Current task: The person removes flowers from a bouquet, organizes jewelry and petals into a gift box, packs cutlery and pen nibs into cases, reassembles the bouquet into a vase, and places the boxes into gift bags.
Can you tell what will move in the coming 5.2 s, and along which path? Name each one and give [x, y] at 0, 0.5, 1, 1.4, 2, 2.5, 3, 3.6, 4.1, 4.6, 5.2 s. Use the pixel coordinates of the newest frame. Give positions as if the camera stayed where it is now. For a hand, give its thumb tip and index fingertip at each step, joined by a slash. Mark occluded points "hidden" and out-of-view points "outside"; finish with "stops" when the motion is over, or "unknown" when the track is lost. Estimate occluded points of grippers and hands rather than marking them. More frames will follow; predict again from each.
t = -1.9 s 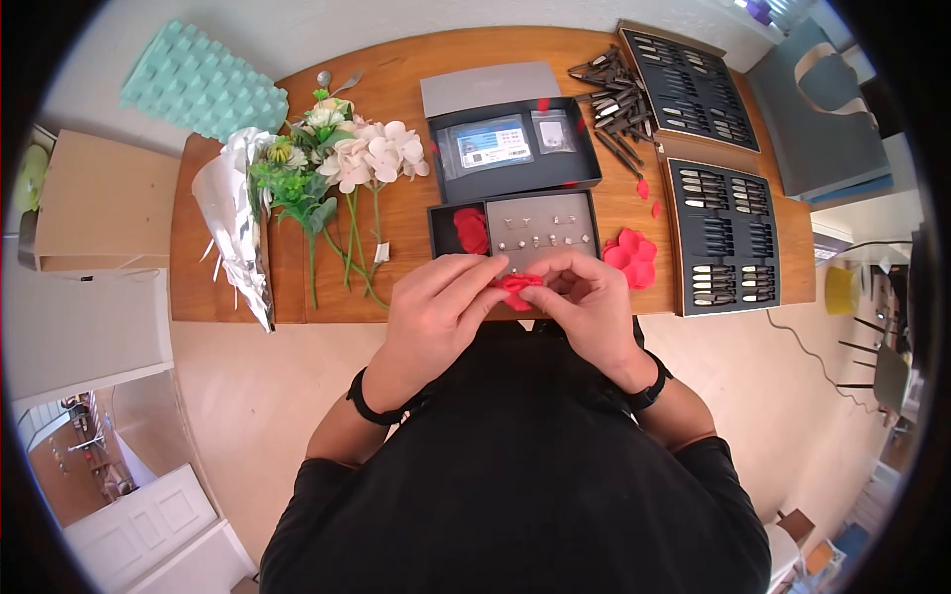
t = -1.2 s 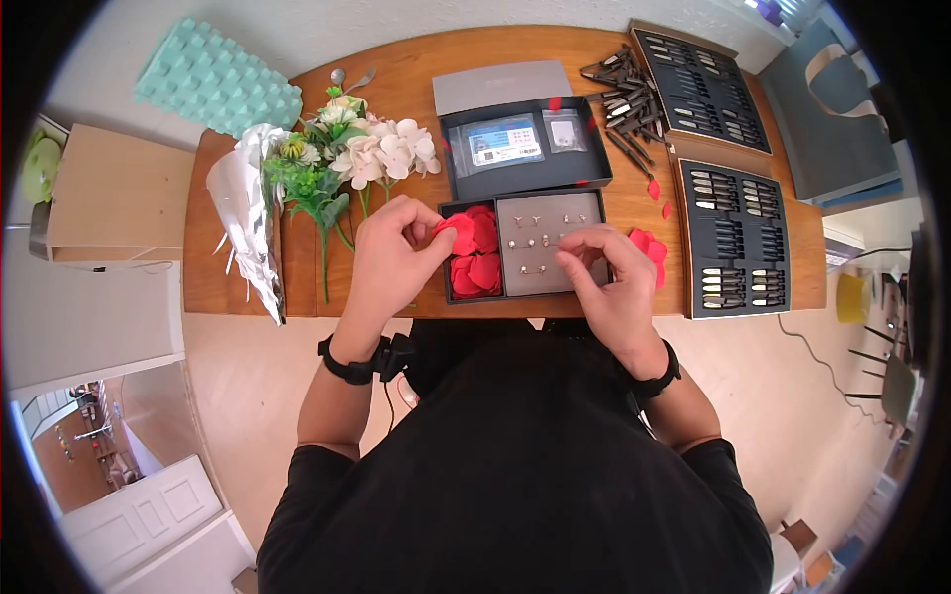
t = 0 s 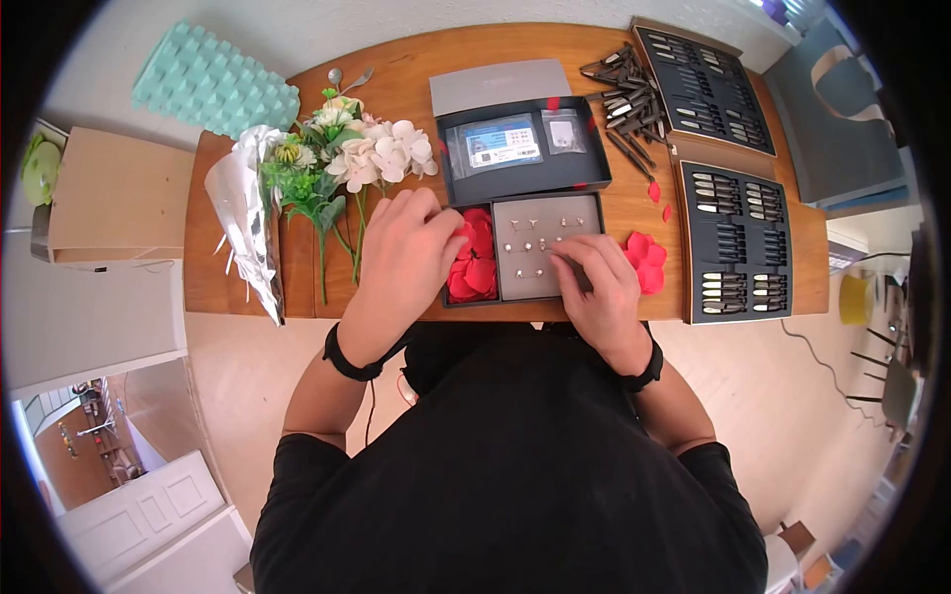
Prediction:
small red petal: [654, 192] [654, 192] [654, 192] [654, 192] [654, 192] [654, 192] [654, 192] [654, 191] [653, 193] [458, 304] hidden
left hand: [462, 238]/[456, 227] [462, 245]/[457, 228] [473, 255]/[468, 235] [461, 261]/[451, 236] [463, 246]/[460, 227] [459, 234]/[450, 225] [489, 295]/[467, 251] [482, 313]/[451, 249] [429, 310]/[402, 275] [434, 298]/[408, 278] [435, 292]/[412, 275]

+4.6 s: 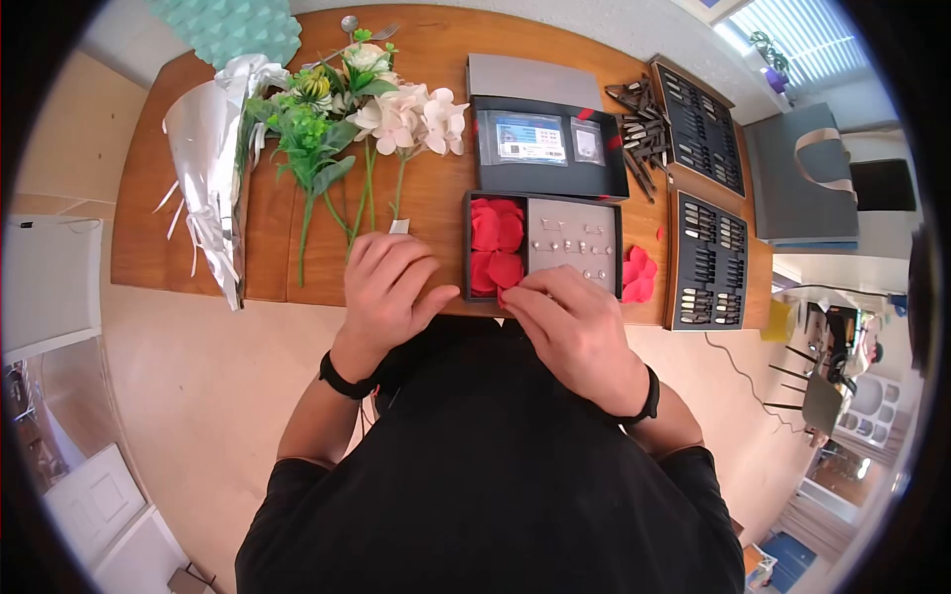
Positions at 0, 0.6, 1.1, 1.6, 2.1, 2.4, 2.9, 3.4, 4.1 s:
black jewelry box with earrings: [542, 247] [542, 247] [542, 247] [542, 247] [542, 247] [542, 247] [542, 247] [544, 245] [531, 271]
tiny red petal: [660, 233] [661, 234] [662, 235] [551, 277] hidden hidden hidden hidden hidden
left hand: [462, 289]/[433, 264] [463, 283]/[435, 261] [464, 276]/[441, 259] [463, 278]/[440, 261] [505, 315]/[484, 271] [513, 321]/[494, 276] [515, 318]/[514, 279] [505, 308]/[509, 297] [464, 281]/[478, 266]
right hand: [524, 306]/[518, 296] [655, 216]/[658, 203] [667, 234]/[670, 232] [574, 290]/[569, 277] [558, 300]/[541, 276] [611, 286]/[613, 273] [641, 274]/[646, 259] [628, 250]/[633, 230] [612, 285]/[619, 272]

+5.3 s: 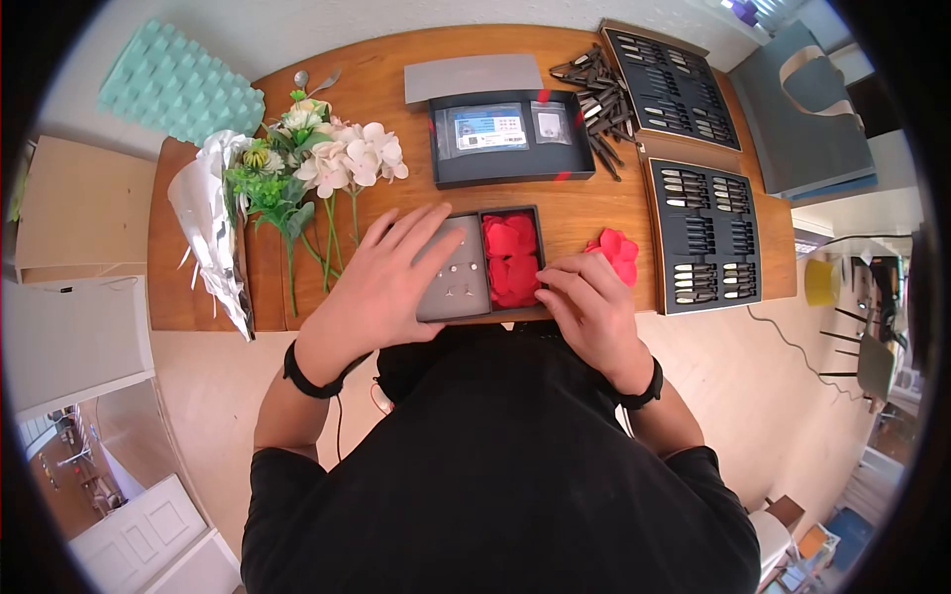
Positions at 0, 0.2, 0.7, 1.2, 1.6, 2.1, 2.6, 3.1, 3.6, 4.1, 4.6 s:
red fabric flower: [614, 255] [614, 255] [614, 255] [614, 255] [614, 255] [614, 255] [611, 259] [610, 263] [608, 265] [611, 261] [555, 318]
left hand: [434, 323]/[461, 233] [448, 326]/[478, 238] [516, 360]/[514, 266] [512, 356]/[509, 264] [510, 345]/[498, 261] [500, 375]/[487, 300] [502, 377]/[487, 308] [502, 374]/[485, 309] [504, 372]/[487, 307] [509, 372]/[493, 309] [526, 365]/[521, 277]
right hand: [543, 290]/[546, 274] [540, 300]/[545, 283] [533, 321]/[537, 297] [529, 298]/[532, 274] [525, 284]/[533, 266] [638, 245]/[644, 225] [616, 261]/[621, 221] [620, 261]/[625, 245] [630, 270]/[621, 247] [628, 271]/[619, 254] [577, 327]/[564, 312]

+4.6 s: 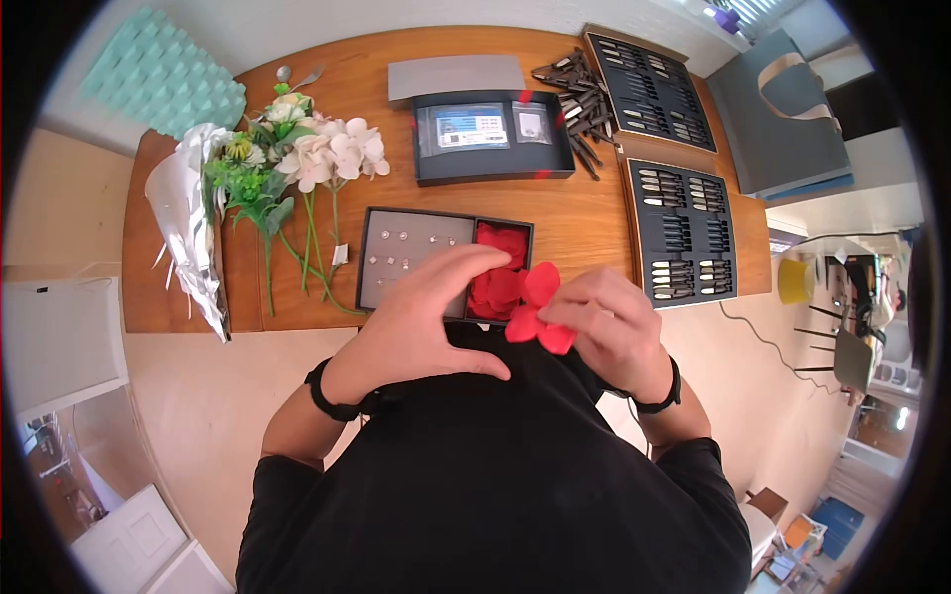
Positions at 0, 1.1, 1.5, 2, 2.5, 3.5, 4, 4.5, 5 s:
red fabric flower: [541, 310] [507, 273] [508, 271] [511, 277] [502, 261] [502, 259] [502, 261] [502, 261] [501, 247]
left hand: [512, 359]/[507, 270] [491, 281]/[488, 264] [491, 272]/[492, 242] [494, 274]/[503, 231] [494, 353]/[491, 299] [502, 355]/[493, 283] [498, 352]/[489, 283] [499, 351]/[488, 282] [500, 346]/[495, 266]
right hand: [562, 320]/[550, 304] [520, 281]/[517, 260] [519, 266]/[520, 241] [514, 258]/[516, 235] [521, 302]/[518, 283] [515, 302]/[524, 279] [511, 315]/[516, 288] [507, 314]/[516, 290] [502, 307]/[509, 274]

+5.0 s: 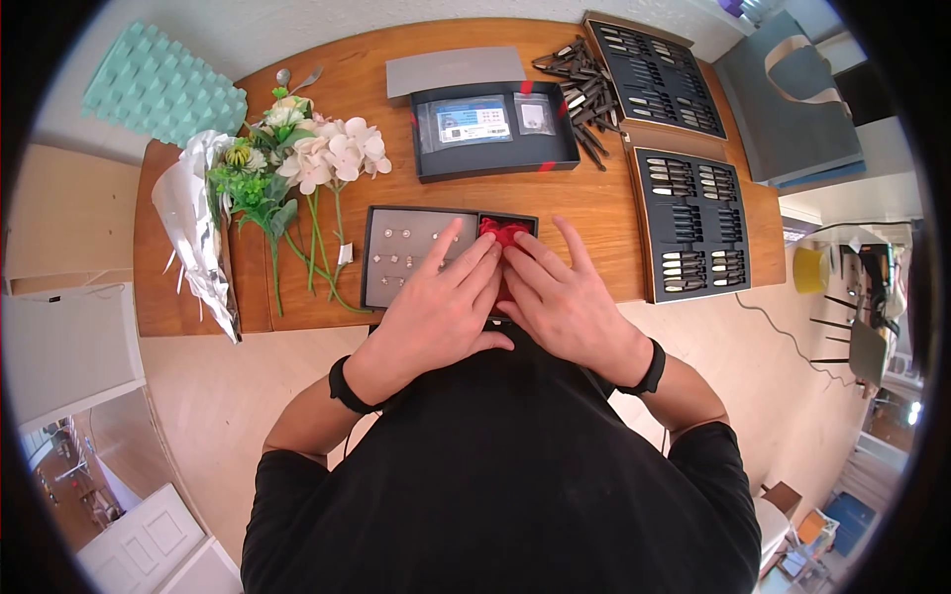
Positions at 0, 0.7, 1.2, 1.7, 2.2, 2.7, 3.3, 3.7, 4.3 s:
red fabric flower: [504, 242] [506, 260] [500, 255] [506, 247] [506, 250] [504, 262] [505, 261] [507, 262] [507, 253]
left hand: [506, 342]/[499, 262] [491, 363]/[486, 298] [502, 361]/[497, 303] [510, 355]/[501, 271] [510, 349]/[497, 268] [479, 359]/[472, 312] [497, 348]/[493, 295] stops
right hand: [506, 303]/[513, 269] [534, 303]/[536, 273] [513, 307]/[519, 285] [514, 306]/[520, 278] [514, 304]/[519, 271] [549, 328]/[552, 301] [534, 303]/[528, 281] [524, 310]/[524, 297] [517, 295]/[519, 266]

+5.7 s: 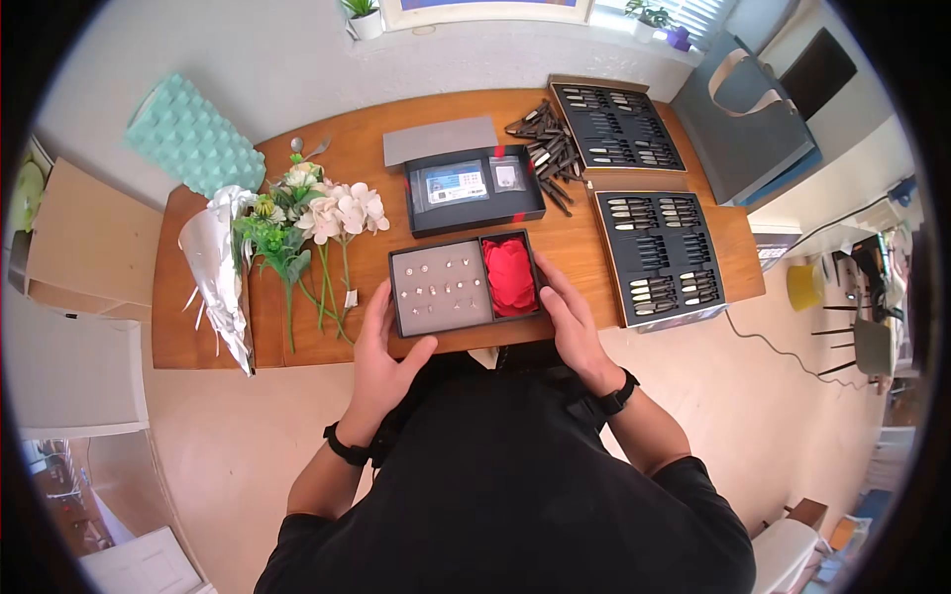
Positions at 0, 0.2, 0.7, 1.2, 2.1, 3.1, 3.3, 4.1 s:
right hand: [540, 289]/[536, 254] [545, 292]/[537, 257] [523, 315]/[540, 255] [516, 325]/[532, 265] [509, 323]/[538, 254] [506, 322]/[531, 257] [506, 321]/[531, 257] [555, 284]/[561, 268]

